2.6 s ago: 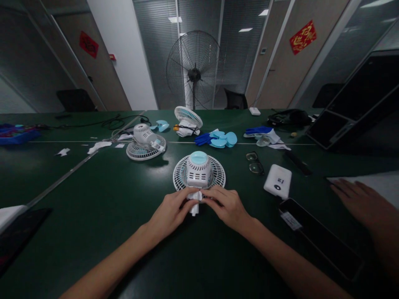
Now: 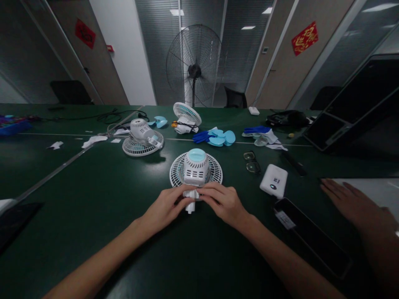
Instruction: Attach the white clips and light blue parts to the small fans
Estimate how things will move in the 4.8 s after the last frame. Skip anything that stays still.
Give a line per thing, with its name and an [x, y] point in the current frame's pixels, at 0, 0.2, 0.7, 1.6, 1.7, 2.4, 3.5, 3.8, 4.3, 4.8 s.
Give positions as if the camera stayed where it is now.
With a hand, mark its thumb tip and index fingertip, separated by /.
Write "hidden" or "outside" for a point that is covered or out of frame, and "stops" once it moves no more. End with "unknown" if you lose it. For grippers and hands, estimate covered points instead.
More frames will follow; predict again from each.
right hand: [204, 198]/[197, 192] [199, 195]/[198, 196] [202, 200]/[197, 195] [201, 199]/[195, 193] [197, 196]/[197, 194] [197, 194]/[198, 198] [203, 200]/[196, 194] [196, 191]/[201, 201] [203, 198]/[197, 189] [197, 192]/[198, 198]

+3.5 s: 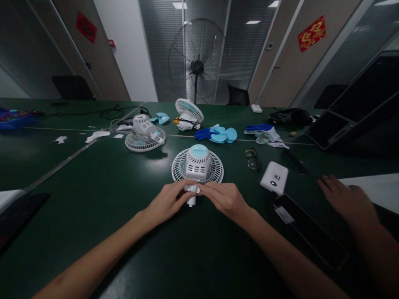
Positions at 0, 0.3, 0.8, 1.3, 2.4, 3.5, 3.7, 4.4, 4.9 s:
right hand: [204, 195]/[198, 188] [198, 186]/[202, 195] [205, 193]/[199, 184] [198, 186]/[199, 193] [198, 185]/[202, 196] [201, 191]/[198, 190] [198, 184]/[200, 198] [199, 187]/[199, 187] [205, 191]/[198, 185]

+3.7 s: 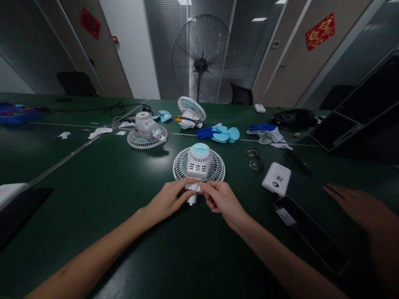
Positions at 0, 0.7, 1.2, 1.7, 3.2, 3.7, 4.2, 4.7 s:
right hand: [199, 182]/[201, 197] [201, 186]/[200, 186] [206, 191]/[199, 184] [201, 189]/[201, 191] [205, 191]/[199, 185] [202, 188]/[200, 183] [198, 184]/[201, 196] [204, 189]/[200, 188]

